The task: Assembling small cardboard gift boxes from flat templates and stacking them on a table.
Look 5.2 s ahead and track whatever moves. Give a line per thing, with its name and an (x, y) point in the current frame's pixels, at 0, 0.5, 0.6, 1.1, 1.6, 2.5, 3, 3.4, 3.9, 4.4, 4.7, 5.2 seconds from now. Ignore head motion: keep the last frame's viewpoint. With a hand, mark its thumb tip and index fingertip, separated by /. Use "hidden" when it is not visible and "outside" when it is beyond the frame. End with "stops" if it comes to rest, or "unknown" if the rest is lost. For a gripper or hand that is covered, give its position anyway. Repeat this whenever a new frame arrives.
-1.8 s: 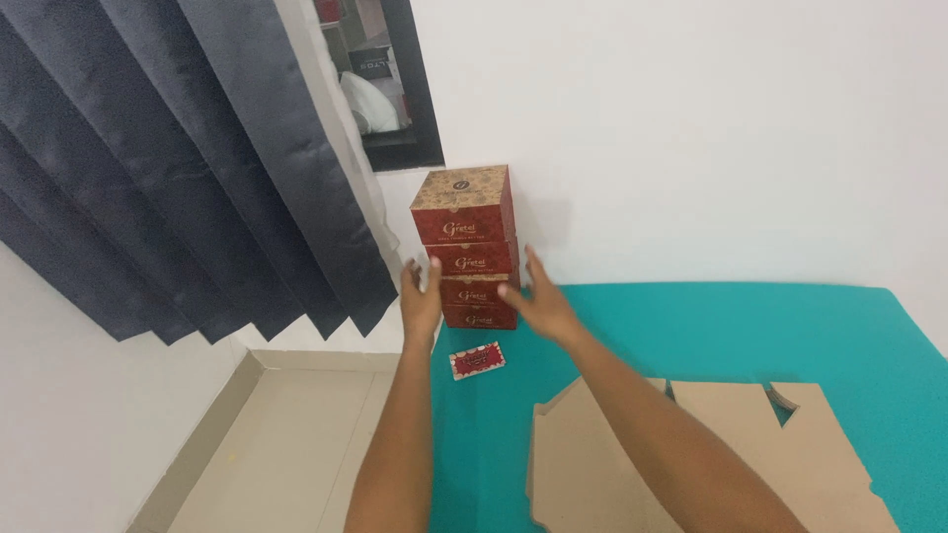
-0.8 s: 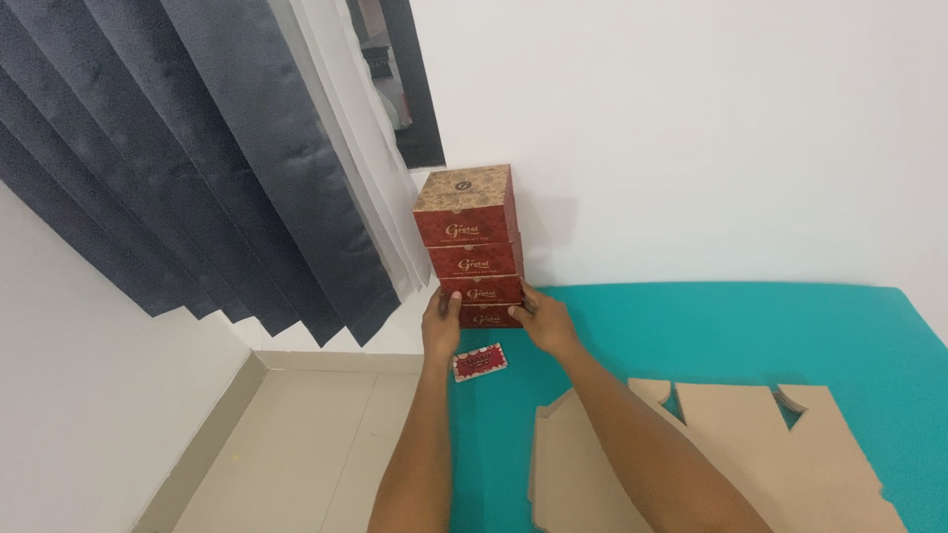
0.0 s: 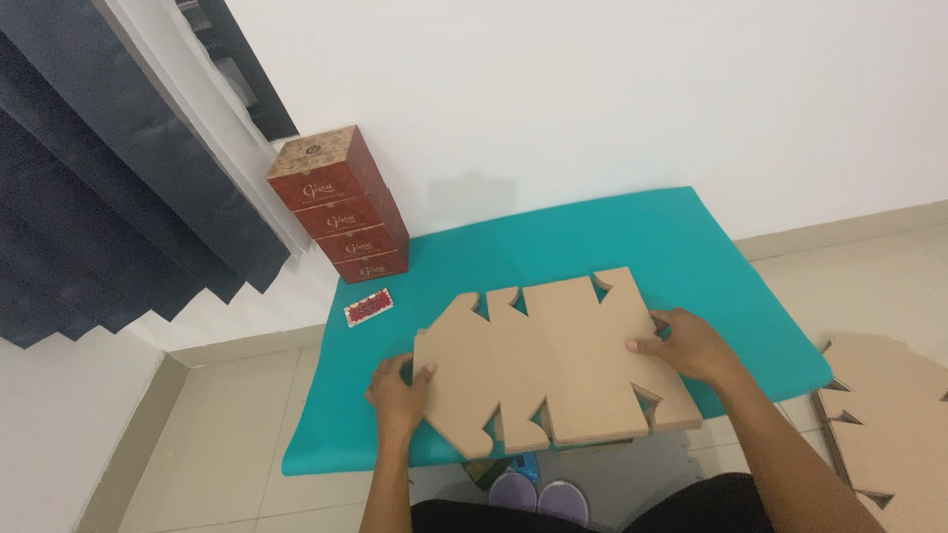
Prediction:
red and tan cardboard gift box: (551, 363) (547, 362) (543, 361) (536, 356) (528, 352) (545, 336) (546, 334) (545, 333) (537, 335) (545, 339) stops
left hand: (430, 365)/(414, 355) (416, 359)/(415, 351) (415, 355)/(414, 350) (411, 346)/(407, 339) (574, 442)/(559, 378) (563, 354)/(577, 346) (567, 356)/(581, 353) (570, 360)/(573, 348) (521, 424)/(518, 376) (534, 362)/(535, 359) (535, 360)/(534, 356) (547, 362)/(546, 360)
right hand: (628, 342)/(635, 326) (636, 331)/(647, 302) (640, 326)/(647, 301) (638, 319)/(643, 280) (628, 339)/(615, 338) (602, 349)/(591, 332) (602, 348)/(588, 335) (598, 362)/(582, 349) (607, 342)/(592, 340) (588, 350)/(574, 344) (588, 360)/(574, 358) (589, 363)/(577, 362)

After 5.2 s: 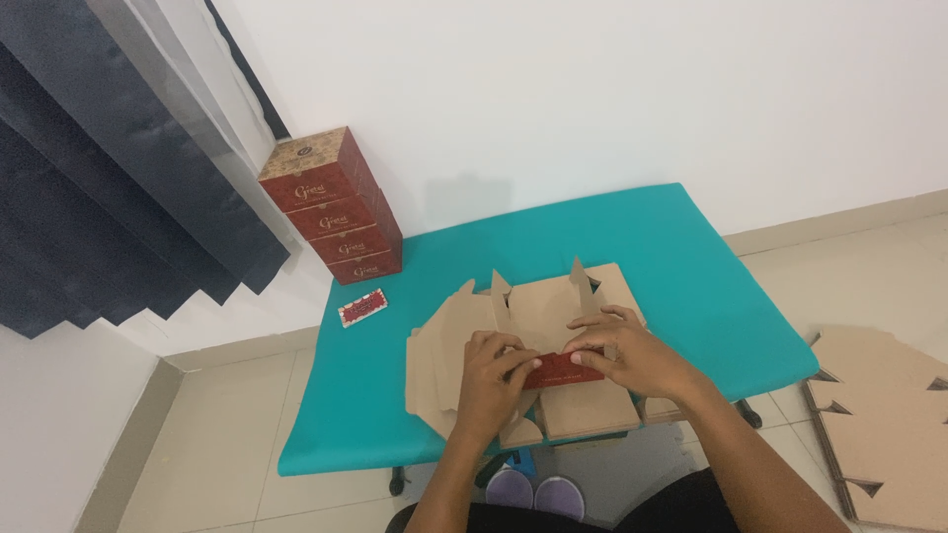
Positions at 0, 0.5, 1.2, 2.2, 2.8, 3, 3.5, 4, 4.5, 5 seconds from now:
red and tan cardboard gift box: (539, 335) (542, 334) (592, 310) (547, 324) (543, 323) (551, 319) (547, 320) (552, 319) (554, 314) (539, 310)
left hand: (537, 356)/(536, 354) (554, 370)/(552, 362) (546, 389)/(564, 338) (501, 361)/(504, 358) (509, 336)/(510, 339) (522, 341)/(524, 340) (517, 338)/(514, 338) (526, 350)/(530, 338) (535, 345)/(534, 336) (528, 341)/(530, 331)
right hand: (578, 356)/(566, 356) (576, 362)/(569, 358) (563, 368)/(562, 359) (577, 338)/(567, 340) (556, 345)/(541, 344) (562, 334)/(552, 333) (559, 337)/(547, 343) (563, 336)/(541, 330) (583, 330)/(575, 327) (566, 336)/(550, 322)

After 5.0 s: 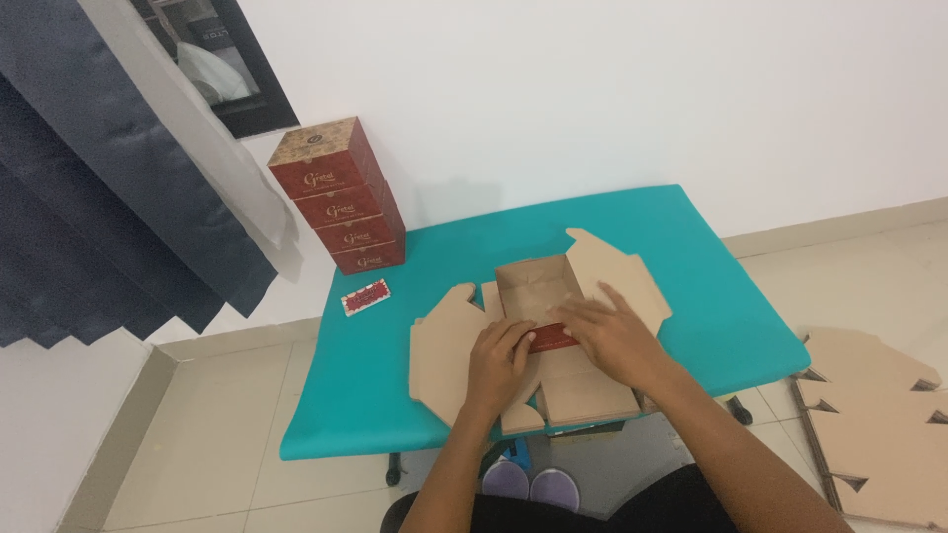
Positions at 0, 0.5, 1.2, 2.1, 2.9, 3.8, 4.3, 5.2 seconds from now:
red and tan cardboard gift box: (542, 301) (560, 333) (542, 332) (540, 329) stops
small red and white card: (366, 298) (366, 298) (366, 298) (366, 298) (368, 295) (366, 292) (363, 293) (537, 326)
left hand: (531, 331)/(533, 321) (516, 303)/(513, 282) (484, 321)/(486, 317) (497, 321)/(497, 322) (370, 301)/(361, 286) (350, 310)/(352, 310) (354, 319)/(351, 318) (507, 353)/(497, 330)
right hand: (568, 326)/(552, 313) (630, 289)/(657, 261) (598, 310)/(596, 287) (585, 324)/(590, 304) (579, 305)/(592, 255) (609, 298)/(612, 272) (600, 306)/(598, 287) (578, 342)/(552, 320)

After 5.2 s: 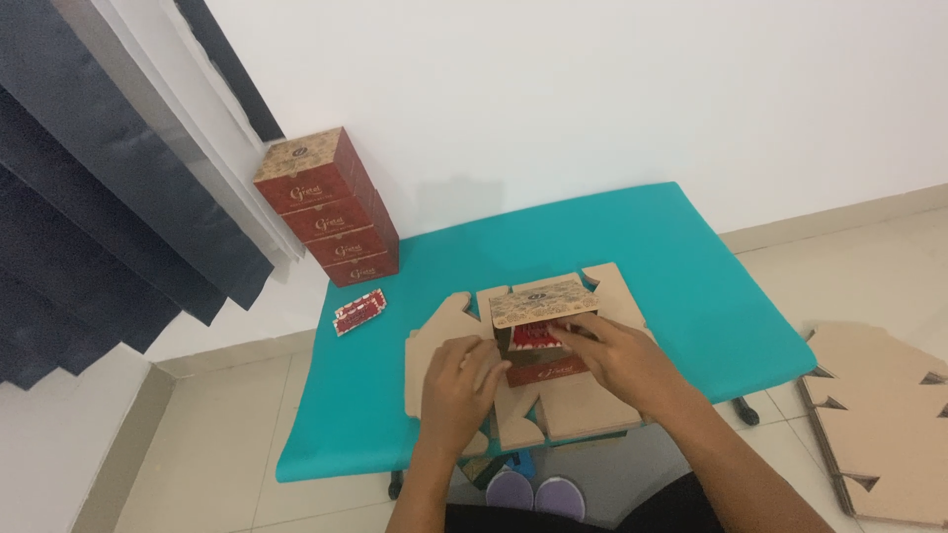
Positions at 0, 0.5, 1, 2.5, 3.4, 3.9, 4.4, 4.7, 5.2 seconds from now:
red and tan cardboard gift box: (544, 333) (549, 334) (547, 329) (336, 164) (278, 130) stops
red and tan cardboard gift box: (545, 397) (545, 397) (545, 397) (545, 397) (545, 397) (545, 397) (537, 355) stops
left hand: (506, 365)/(494, 342) (499, 335)/(496, 310) (507, 363)/(494, 325) (282, 184)/(272, 167) (239, 142)/(223, 130) (284, 215)/(268, 214) (427, 363)/(393, 346) (507, 453)/(504, 416) (560, 466)/(555, 391)
right hand: (580, 350)/(552, 328) (598, 311)/(594, 284) (604, 344)/(592, 309) (382, 174)/(388, 140) (317, 127)/(310, 99) (394, 192)/(398, 178) (627, 340)/(630, 308) (656, 432)/(623, 379) (651, 360)/(634, 354)

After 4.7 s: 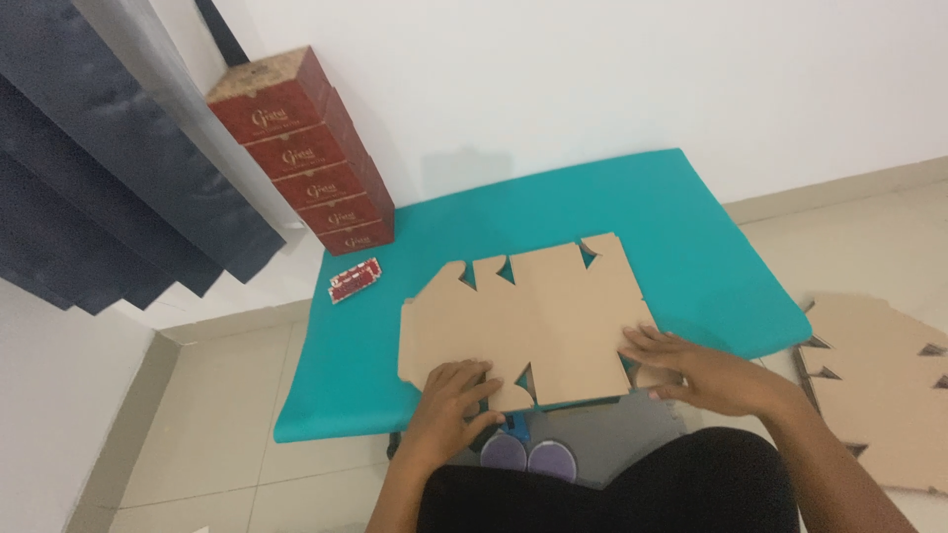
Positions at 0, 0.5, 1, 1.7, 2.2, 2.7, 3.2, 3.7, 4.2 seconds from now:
red and tan cardboard gift box: (533, 326) (534, 329) (535, 322) (535, 300) (530, 304) (535, 306) stops
left hand: (503, 418)/(500, 383) (554, 430)/(551, 359) (545, 324)/(546, 317) (562, 335)/(562, 309) (506, 343)/(508, 343) (531, 340)/(539, 337) (541, 342)/(543, 333) (547, 341)/(548, 332) (540, 333)/(539, 334)
right hand: (650, 398)/(619, 347) (646, 329)/(630, 322) (645, 319)/(634, 292) (590, 334)/(570, 315) (582, 323)/(565, 317) (574, 335)/(554, 326) stops

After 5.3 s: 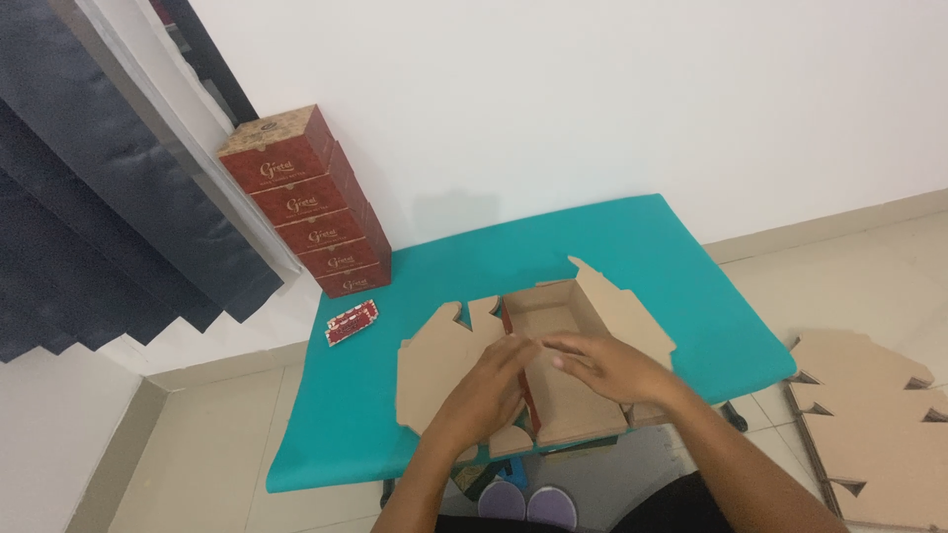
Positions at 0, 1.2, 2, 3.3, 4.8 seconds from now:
red and tan cardboard gift box: (566, 343) (542, 338) (539, 341) (545, 322) (529, 336)
left hand: (524, 387)/(539, 346) (518, 373)/(520, 365) (516, 375)/(523, 360) (530, 357)/(537, 342) (486, 247)/(473, 253)
right hand: (554, 361)/(536, 339) (546, 365)/(538, 366) (623, 401)/(587, 382) (572, 343)/(572, 335) (586, 299)/(603, 276)

